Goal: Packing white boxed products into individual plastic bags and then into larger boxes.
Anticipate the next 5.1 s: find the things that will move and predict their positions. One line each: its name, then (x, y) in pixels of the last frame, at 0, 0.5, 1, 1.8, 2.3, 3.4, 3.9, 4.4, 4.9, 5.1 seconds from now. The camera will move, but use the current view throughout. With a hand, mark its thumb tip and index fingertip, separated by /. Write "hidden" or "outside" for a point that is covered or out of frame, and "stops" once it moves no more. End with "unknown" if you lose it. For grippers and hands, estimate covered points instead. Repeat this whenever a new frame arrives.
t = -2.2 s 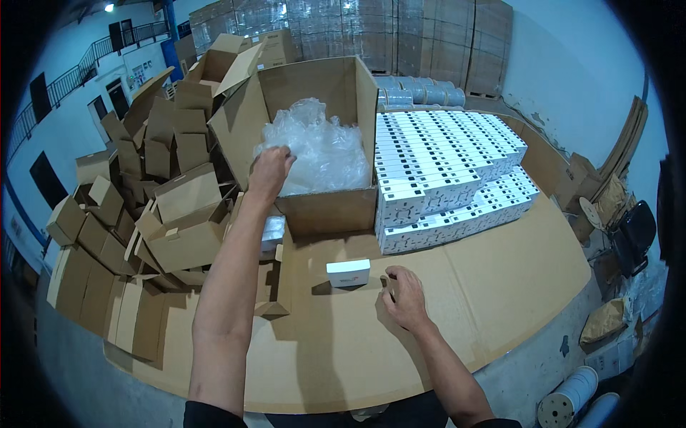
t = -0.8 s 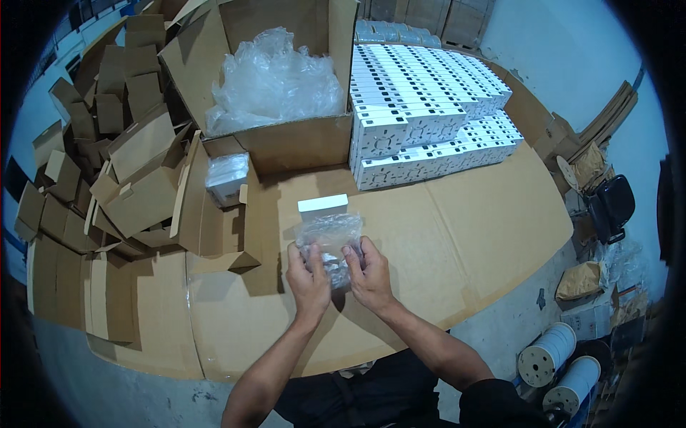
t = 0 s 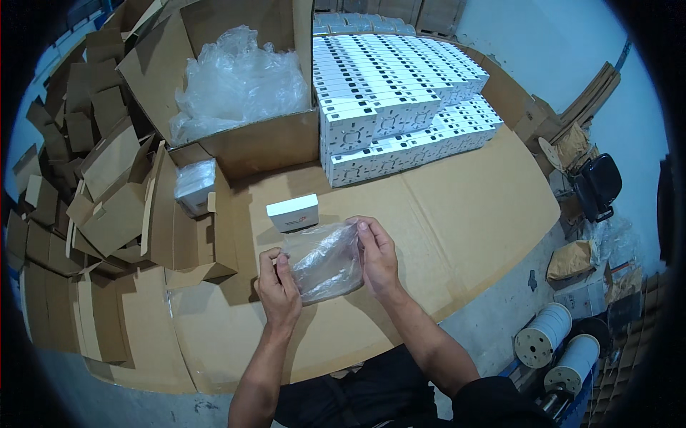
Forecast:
small white box with logo: (293, 213) (293, 213) (293, 213) (293, 213) (293, 213) (293, 213) (300, 207) (319, 182) (313, 213) (311, 226)
clear plastic bag: (323, 262) (313, 275) (307, 270) (322, 263) (320, 271) (318, 252) (310, 257) stops
left hand: (282, 256)/(285, 257) (268, 249)/(275, 250) (261, 248)/(265, 248) (331, 275)/(316, 260) (328, 271)/(311, 254) (324, 279)/(309, 255) (318, 283)/(301, 257) (316, 285)/(300, 256) (314, 284)/(295, 253) (313, 282)/(294, 249)
right hand: (360, 221)/(351, 229) (340, 239)/(341, 250) (337, 244)/(336, 258) (332, 236)/(330, 223) (327, 258)/(326, 247) (341, 190)/(328, 173) (324, 213)/(319, 195) (349, 196)/(357, 183) (345, 211)/(349, 198) (341, 217)/(344, 205)

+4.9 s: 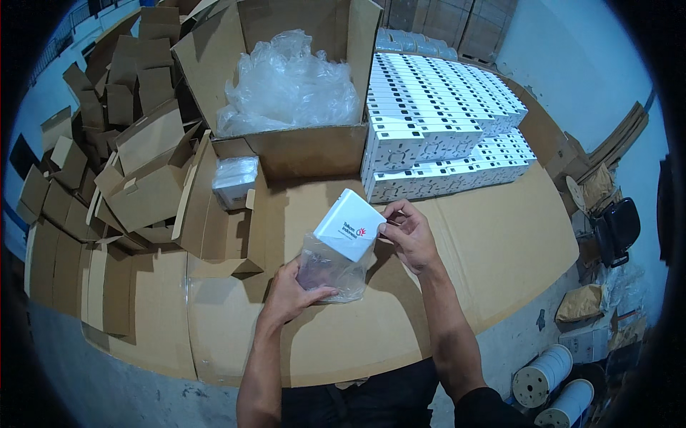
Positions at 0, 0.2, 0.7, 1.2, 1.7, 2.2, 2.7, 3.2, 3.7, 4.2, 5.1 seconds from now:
small white box with logo: (349, 225) (345, 237) (335, 252) (330, 236) (333, 234) (333, 241) (333, 250) stops
clear plastic bag: (334, 271) (334, 270) (328, 268) (324, 245) (329, 230) (326, 238) (327, 246) (331, 249) stops
left hand: (337, 293)/(323, 261) (337, 291)/(322, 257) (318, 259)/(316, 252) (304, 228)/(311, 234) (297, 226)/(304, 221) (290, 232)/(295, 224) (328, 250)/(324, 240) (317, 244)/(311, 245) (317, 237)/(307, 244) (305, 232)/(292, 236) (333, 256)/(327, 239)
right hand: (379, 227)/(384, 215) (374, 232)/(379, 222) (360, 230)/(359, 227) (352, 223)/(338, 222) (370, 217)/(349, 212) (346, 238)/(345, 213) (349, 251)/(341, 232) (354, 243)/(359, 246) (362, 251)/(356, 231) (354, 254)/(345, 238) (354, 255)/(348, 236)

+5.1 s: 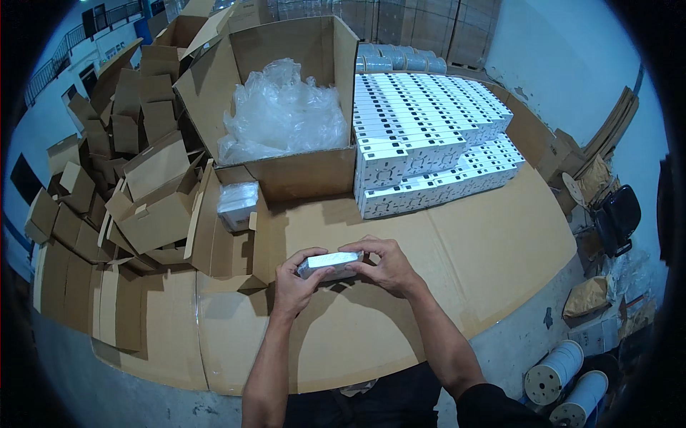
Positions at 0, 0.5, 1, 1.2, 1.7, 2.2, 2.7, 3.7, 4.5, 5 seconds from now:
small white box with logo: (332, 265) (337, 237) (253, 190) (251, 199) (244, 210) (242, 222) stops
clear plastic bag: (330, 265) (334, 236) (252, 188) (250, 196) (243, 208) (241, 220) (235, 222) stops
small white box with logo: hidden hidden hidden hidden hidden hidden hidden (493, 131) (486, 177) (337, 237)
left hand: (331, 270)/(325, 254) (333, 316)/(316, 288) (333, 310)/(322, 286) (335, 309)/(325, 286) (333, 311)/(322, 286) (332, 310)/(323, 286) (328, 308)/(319, 284) (314, 242)/(312, 228) (326, 242)/(327, 231) (310, 228)/(322, 234)
right hand: (351, 267)/(344, 250) (356, 238)/(356, 229) (272, 198)/(268, 185) (274, 202)/(270, 191) (264, 208)/(259, 197) (256, 217)/(260, 211) (267, 243)/(268, 198) (486, 141)/(484, 123) (491, 184)/(496, 170) (352, 242)/(352, 226)

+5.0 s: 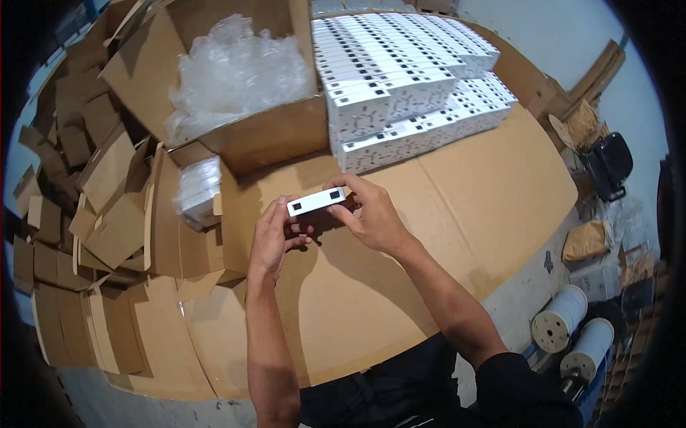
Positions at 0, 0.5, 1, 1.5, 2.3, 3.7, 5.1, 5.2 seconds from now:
small white box with logo: (316, 203) (300, 191) (306, 198) stops
clear plastic bag: hidden hidden hidden hidden hidden (323, 255) (339, 263) (338, 262)
left hand: (283, 199)/(300, 201) (289, 202)/(276, 187) (293, 217)/(282, 196) (302, 216)/(282, 192) (199, 72)/(198, 55) (288, 247)/(281, 243) (311, 246)/(317, 254) (303, 240)/(311, 246)
right hand: (335, 207)/(333, 188) (329, 199)/(327, 192) (333, 205)/(337, 186) (336, 209)/(337, 184) (350, 225)/(352, 199) (347, 247)/(350, 253) (355, 225)/(354, 235) (354, 225)/(354, 234)

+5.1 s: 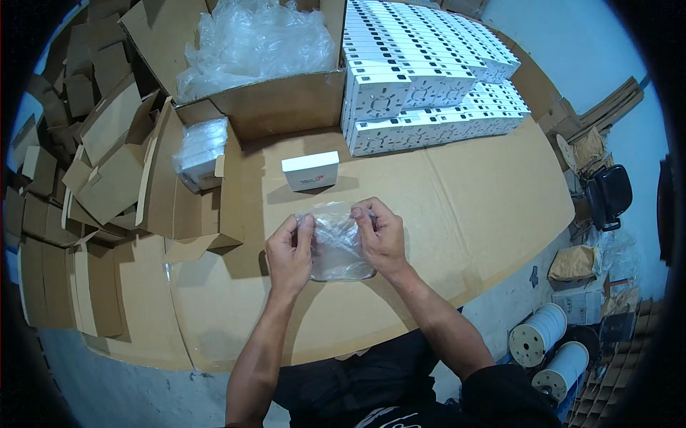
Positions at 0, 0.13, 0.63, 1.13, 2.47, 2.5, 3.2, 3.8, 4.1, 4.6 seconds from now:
small white box with logo: (311, 171) (311, 171) (311, 171) (311, 171) (311, 171) (311, 171) (311, 171) (313, 172) (324, 152) (321, 151)
clear plastic bag: (337, 243) (336, 242) (332, 233) (335, 227) (322, 237) (321, 238) (329, 236) (324, 223) (317, 222) (316, 223)
left hand: (311, 222)/(315, 230) (303, 214)/(310, 222) (310, 218)/(303, 209) (331, 237)/(314, 220) (333, 243)/(310, 217) (332, 244)/(309, 218) (336, 257)/(315, 218) (326, 242)/(296, 210) (321, 241)/(289, 209) (319, 239)/(288, 207)
right hand: (358, 207)/(355, 216) (357, 206)/(355, 216) (359, 209)/(355, 223) (387, 191)/(388, 195) (331, 220)/(331, 198) (330, 222)/(331, 202) (333, 205)/(318, 187) (334, 177)/(333, 156) (350, 163)/(358, 150) (356, 158)/(364, 151)

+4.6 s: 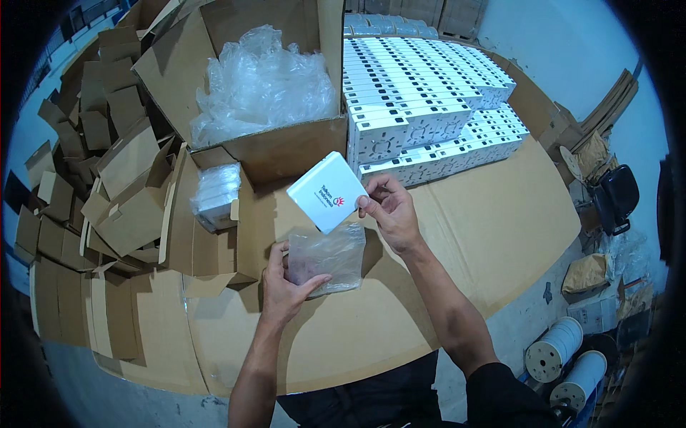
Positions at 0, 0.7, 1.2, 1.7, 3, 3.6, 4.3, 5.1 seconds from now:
small white box with logo: (328, 193) (324, 239) (308, 224) (314, 227) (326, 239) (325, 236) (336, 227) (327, 240)
clear plastic bag: (326, 260) (328, 276) (325, 263) (330, 263) (328, 233) (318, 231) (329, 224) (321, 238)
left hand: (329, 275)/(299, 246) (318, 263)/(311, 254) (293, 231)/(291, 225) (280, 230)/(286, 228) (286, 227)/(275, 223) (278, 223)/(270, 224) (301, 233)/(300, 227) (304, 237)/(303, 236)
right hand: (359, 198)/(367, 191) (348, 225)/(354, 217) (339, 224)/(341, 228) (341, 221)/(343, 222) (357, 210)/(364, 208) (343, 232)/(345, 209) (343, 239)/(340, 208) (345, 226)/(337, 225)

